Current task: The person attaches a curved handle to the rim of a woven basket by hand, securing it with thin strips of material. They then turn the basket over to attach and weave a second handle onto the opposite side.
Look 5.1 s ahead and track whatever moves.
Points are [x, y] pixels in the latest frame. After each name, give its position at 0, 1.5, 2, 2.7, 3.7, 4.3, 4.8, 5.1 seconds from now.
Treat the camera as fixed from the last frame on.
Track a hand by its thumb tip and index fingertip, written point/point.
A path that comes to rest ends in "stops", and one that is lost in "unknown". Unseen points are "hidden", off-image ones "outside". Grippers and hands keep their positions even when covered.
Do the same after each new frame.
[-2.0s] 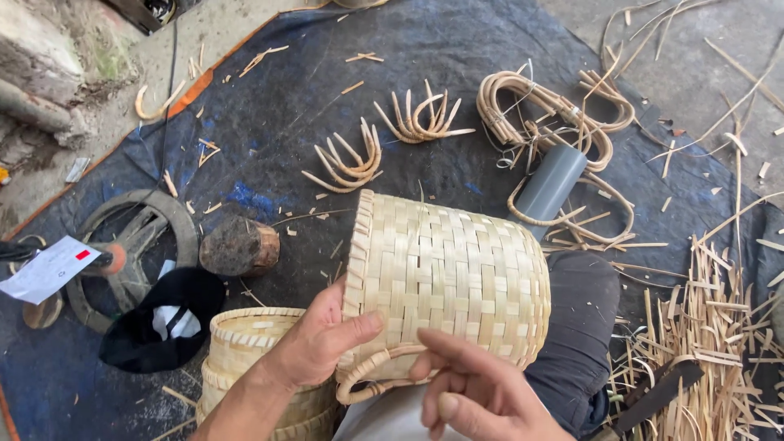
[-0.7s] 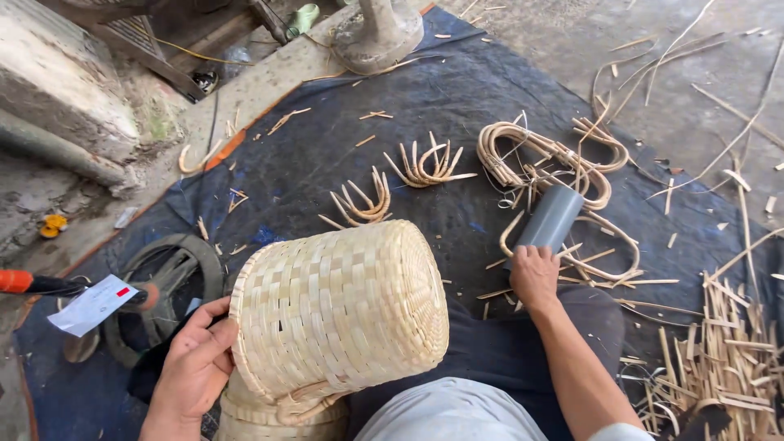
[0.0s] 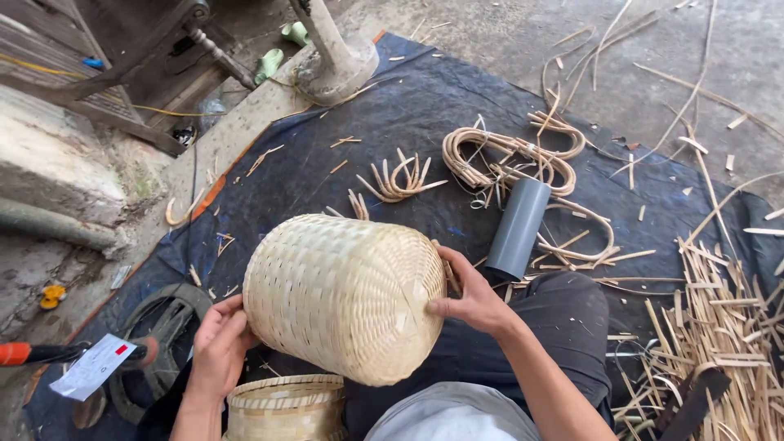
woven bamboo basket: [343, 298] [338, 363] [345, 377] [347, 374] [350, 375] [349, 376] [348, 377] [361, 360]
curved wrapped rattan handle: [448, 272] [514, 287] [347, 280] [357, 275] [352, 227] [348, 266] [354, 253] [366, 248]
left hand: [241, 313]/[241, 293] [298, 291]/[285, 294] [331, 341]/[300, 300] [330, 337]/[313, 283] [343, 353]/[324, 273] [330, 338]/[326, 276] [333, 291]/[336, 267] [332, 278]/[341, 261]
right hand: [426, 308]/[432, 249] [540, 270]/[525, 244] [364, 284]/[349, 258] [366, 275]/[359, 262] [356, 234]/[344, 211] [357, 268]/[347, 252] [361, 272]/[346, 238] [420, 326]/[390, 231]

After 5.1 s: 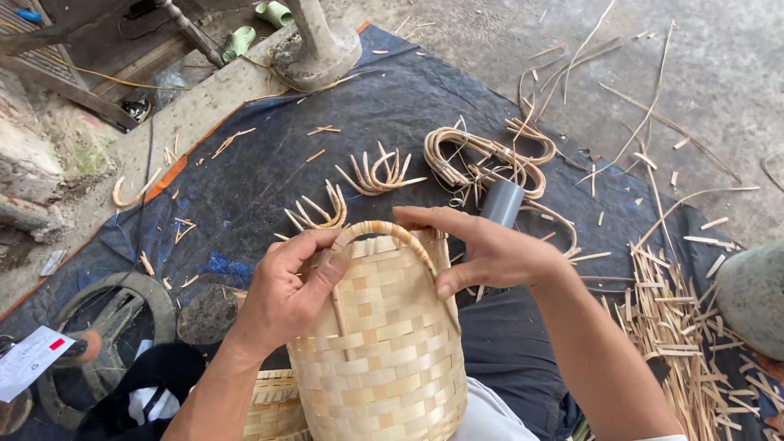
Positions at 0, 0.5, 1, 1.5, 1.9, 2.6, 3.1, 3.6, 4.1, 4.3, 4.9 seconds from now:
woven bamboo basket: [377, 337] [398, 337] [409, 332] [410, 334] [408, 330] [455, 326] [466, 327] [464, 324] [468, 314] stops
curved wrapped rattan handle: [380, 228] [400, 225] [396, 229] [392, 241] [399, 247] [356, 350] [384, 329] [398, 328] [378, 309] stops
left hand: [348, 257]/[352, 241] [369, 251]/[373, 240] [356, 235]/[379, 244] [356, 238]/[390, 244] [375, 243]/[388, 249] [347, 364]/[365, 336] [388, 328]/[378, 325] [401, 334]/[390, 332] [402, 377]/[389, 357] [404, 382]/[385, 365] [418, 386]/[395, 373]
right hand: [439, 300]/[400, 213] [424, 286]/[410, 217] [414, 243]/[421, 215] [410, 253]/[421, 226] [423, 268]/[432, 240] [537, 278]/[502, 249] [546, 297]/[512, 264] [535, 289]/[501, 261] [544, 275]/[506, 245] [551, 275]/[510, 247] [541, 275]/[506, 250]

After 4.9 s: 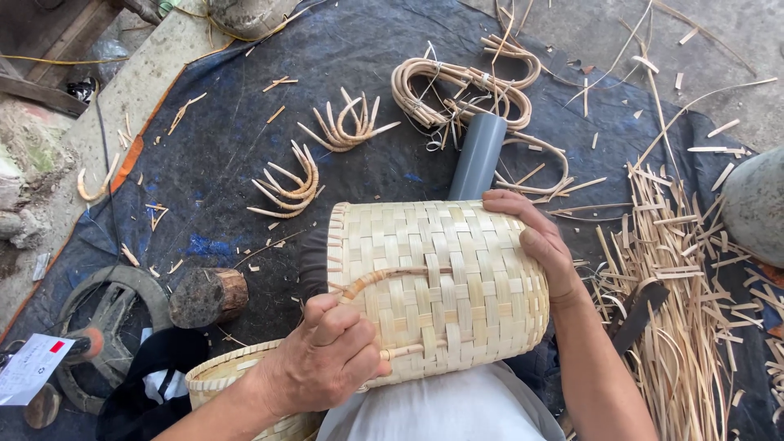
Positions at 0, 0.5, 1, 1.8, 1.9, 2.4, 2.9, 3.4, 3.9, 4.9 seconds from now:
woven bamboo basket: [437, 288] [436, 285] [433, 290] [365, 310] [379, 299] [393, 281] [352, 302] [343, 325] [340, 246] [370, 264]
curved wrapped rattan handle: [345, 298] [339, 321] [335, 308] [315, 242] [330, 232] [352, 202] [352, 235] [343, 227] [213, 249] [281, 309]
left hand: [389, 369]/[365, 358] [367, 333]/[331, 273] [356, 312]/[341, 284] [304, 262]/[287, 216] [313, 252]/[294, 210] [334, 223]/[327, 191] [346, 249]/[334, 216] [334, 242]/[328, 218] [213, 263]/[227, 235] [341, 334]/[288, 292]
right hand: [522, 237]/[487, 209] [523, 251]/[491, 213] [522, 256]/[502, 222] [404, 196]/[386, 182] [410, 188]/[391, 175] [422, 171]/[405, 162] [370, 239]/[356, 204] [359, 230]/[349, 203] [477, 208]/[458, 195] [444, 256]/[443, 209]

